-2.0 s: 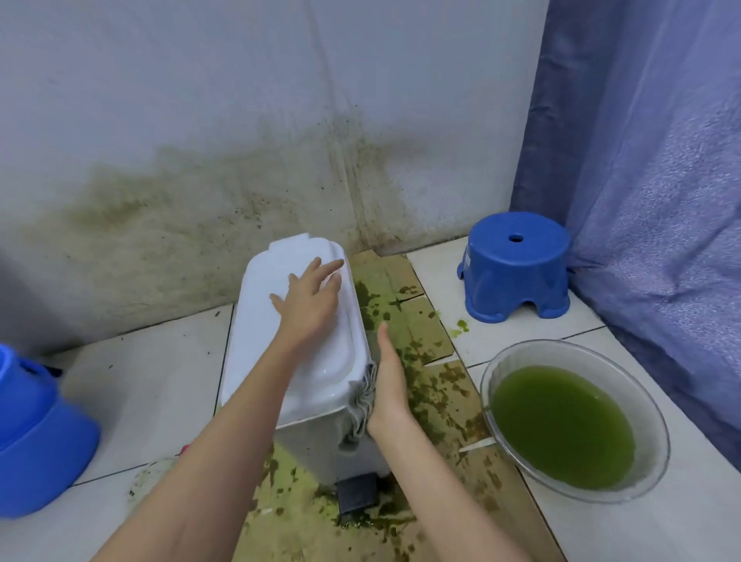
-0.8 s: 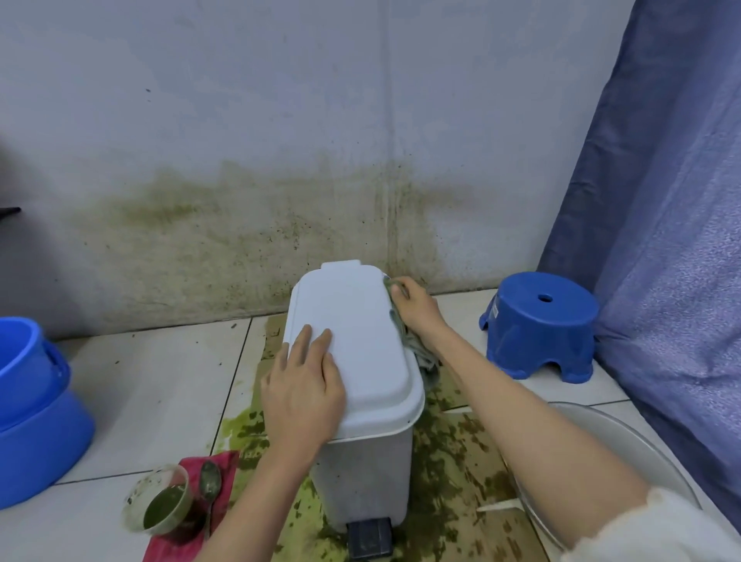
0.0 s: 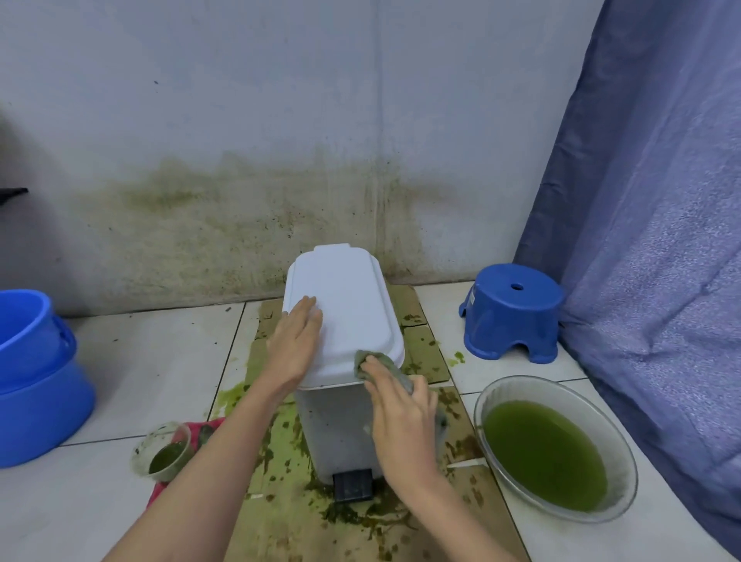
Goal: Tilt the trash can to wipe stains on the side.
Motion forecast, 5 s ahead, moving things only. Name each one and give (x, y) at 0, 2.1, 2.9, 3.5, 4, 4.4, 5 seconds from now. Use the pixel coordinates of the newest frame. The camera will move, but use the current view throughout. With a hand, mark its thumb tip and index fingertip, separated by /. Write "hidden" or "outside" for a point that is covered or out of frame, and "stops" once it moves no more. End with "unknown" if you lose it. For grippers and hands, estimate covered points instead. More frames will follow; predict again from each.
gray pedal trash can with white lid: (342, 365) (340, 361) (329, 366) (337, 359) (343, 341) (331, 349) (332, 362)
gray-green cleaning cloth: (391, 377) (340, 412) (287, 400) (295, 359) (312, 367) (290, 383) (293, 389)
left hand: (316, 308)/(313, 296) (306, 335)/(307, 316) (235, 343)/(239, 352) (279, 329)/(283, 319) (329, 371)/(313, 334) (334, 384)/(350, 361) unknown
right hand: (360, 421)/(363, 371) (310, 425)/(307, 389) (346, 307)/(342, 280) (327, 308)/(341, 288) (333, 314)/(339, 294) (340, 318)/(339, 300) (339, 319)/(337, 302)

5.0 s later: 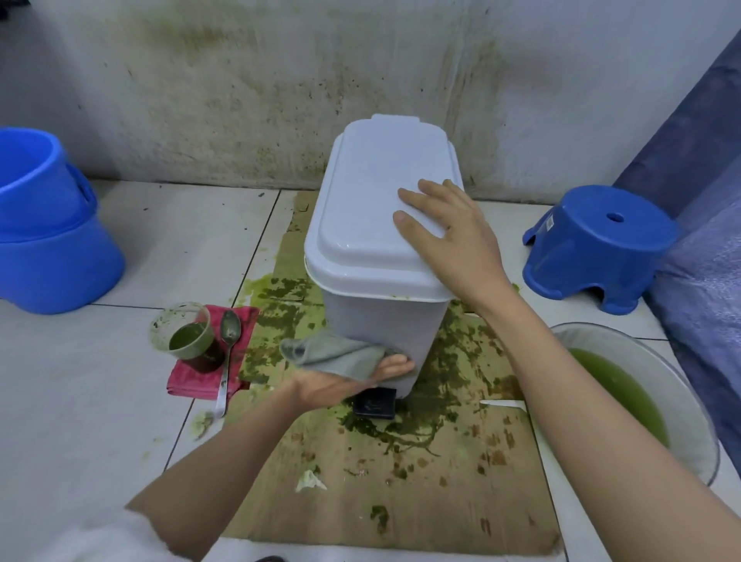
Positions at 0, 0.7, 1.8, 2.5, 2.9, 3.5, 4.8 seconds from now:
gray-green cleaning cloth: (326, 291) (329, 299) (339, 316) (364, 319) (332, 348) (349, 332) (345, 305)
right hand: (399, 209)/(399, 186) (400, 201)/(404, 186) (403, 212)/(401, 192) (418, 250)/(442, 223) stops

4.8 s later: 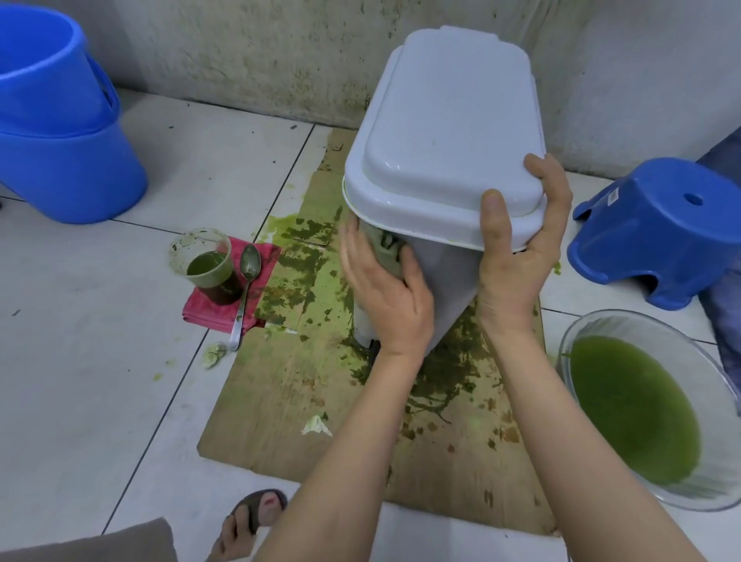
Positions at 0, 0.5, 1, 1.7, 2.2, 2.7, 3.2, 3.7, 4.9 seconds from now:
gray pedal trash can with white lid: (434, 209) (434, 204) (431, 203) (428, 197) (437, 200) (441, 196) stops
gray-green cleaning cloth: (386, 249) (382, 248) (380, 299) (393, 333) (425, 387) (402, 373) (397, 379) (411, 361) (470, 347)
left hand: (398, 239)/(367, 212) (401, 238)/(353, 213) (410, 296)/(383, 268) (397, 306)/(354, 286) (442, 413)/(432, 369) (398, 376)/(404, 351) (423, 275)/(421, 275) (418, 340)/(397, 265) (473, 294)/(497, 288)
right hand: (490, 191)/(521, 165) (490, 189)/(520, 166) (487, 191)/(518, 167) (486, 181)/(515, 157) (492, 190)/(523, 163) (491, 191)/(527, 159) (398, 373)/(399, 352) (446, 344)/(445, 343) (460, 322)/(480, 288)

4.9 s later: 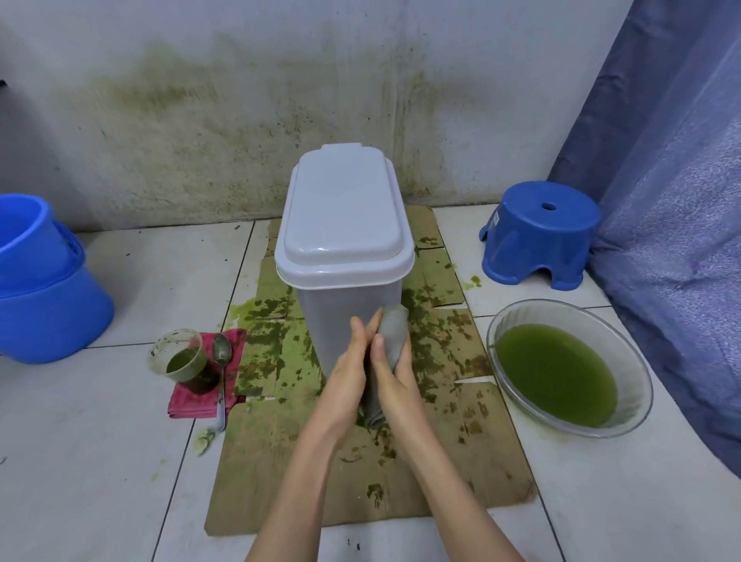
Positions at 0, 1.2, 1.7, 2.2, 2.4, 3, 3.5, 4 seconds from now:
gray pedal trash can with white lid: (345, 261) (358, 264) (360, 257) (356, 255) (355, 258) (353, 263) (341, 266) (342, 273)
gray-green cleaning cloth: (386, 353) (387, 367) (391, 366) (389, 306) (410, 278) (401, 261) (366, 240) (329, 227)
left hand: (366, 316)/(393, 309) (366, 223)/(365, 212) (366, 225)/(365, 212) (357, 223)/(364, 211) (357, 221)/(364, 211) (355, 223)/(359, 212) (335, 213)/(325, 193) (319, 219)/(303, 206)
right hand: (373, 338)/(389, 313) (408, 332)/(404, 336) (400, 331)/(388, 336) (416, 265)/(412, 266) (430, 242)/(414, 246) (388, 262)/(391, 248) (392, 184)/(384, 168) (359, 199)/(365, 177)

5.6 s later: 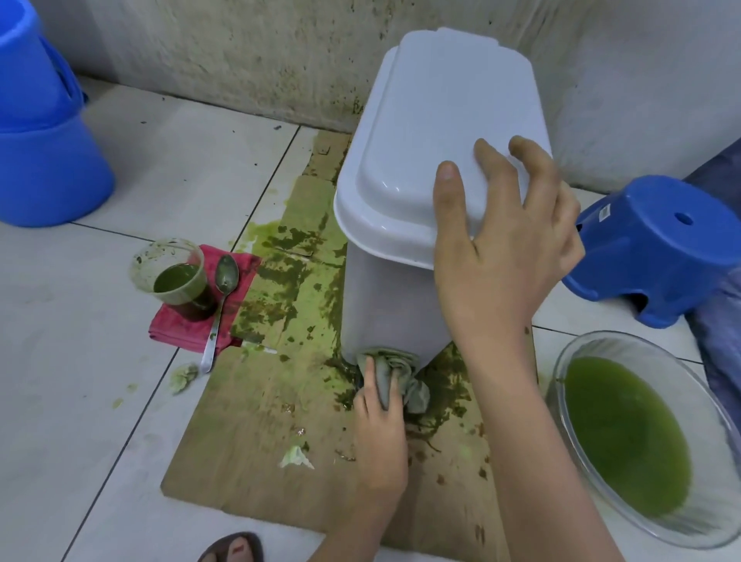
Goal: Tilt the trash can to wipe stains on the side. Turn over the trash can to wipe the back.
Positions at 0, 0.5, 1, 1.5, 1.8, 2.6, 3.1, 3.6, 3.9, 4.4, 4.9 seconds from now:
gray pedal trash can with white lid: (417, 220) (425, 237) (439, 242) (436, 241) (444, 253) (448, 232) (441, 258) (439, 276) stops
gray-green cleaning cloth: (396, 380) (311, 341) (503, 21) (460, 138) (505, 155) (549, 157) (561, 154) (653, 129) (691, 113) (614, 64) (532, 95)
left hand: (400, 413)/(386, 364) (299, 366)/(299, 322) (452, 59)/outside (426, 89)/(392, 136) (471, 118)/(377, 101) (387, 61)/(350, 28) (381, 119)/(296, 51) outside/(659, 15) unknown
right hand: (455, 167)/(482, 143) (457, 182)/(481, 148) (523, 170)/(547, 138) (464, 197)/(454, 261) (512, 157)/(538, 284) (582, 160)/(656, 167) (591, 169)/(624, 195) unknown

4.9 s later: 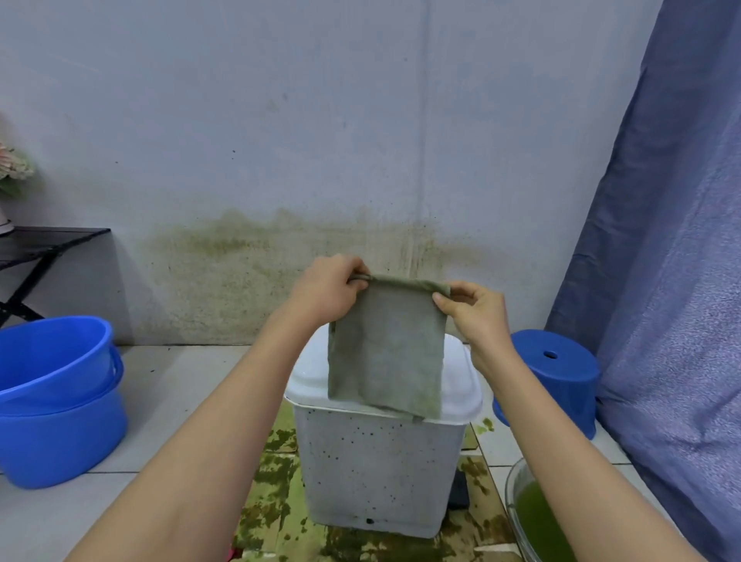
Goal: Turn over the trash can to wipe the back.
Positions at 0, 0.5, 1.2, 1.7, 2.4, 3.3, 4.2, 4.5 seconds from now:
gray pedal trash can with white lid: (380, 435) (380, 435) (376, 419) (372, 413) (376, 393) stops
gray-green cleaning cloth: (388, 345) (385, 376) (433, 350) (416, 352) (366, 336) (427, 360) (431, 375) (399, 360)
left hand: (362, 279)/(365, 274) (351, 352)/(361, 357) (311, 348)/(313, 329) (328, 331)/(336, 324) (338, 303)/(344, 306) (347, 306)/(343, 319) (349, 301)/(348, 318) (350, 297)/(348, 313)
right hand: (432, 294)/(435, 286) (409, 354)/(389, 345) (377, 322)/(398, 315) (387, 345)/(393, 339) (343, 344)/(344, 317) (438, 342)/(447, 323) (428, 366)/(459, 359) (371, 347)/(411, 335)

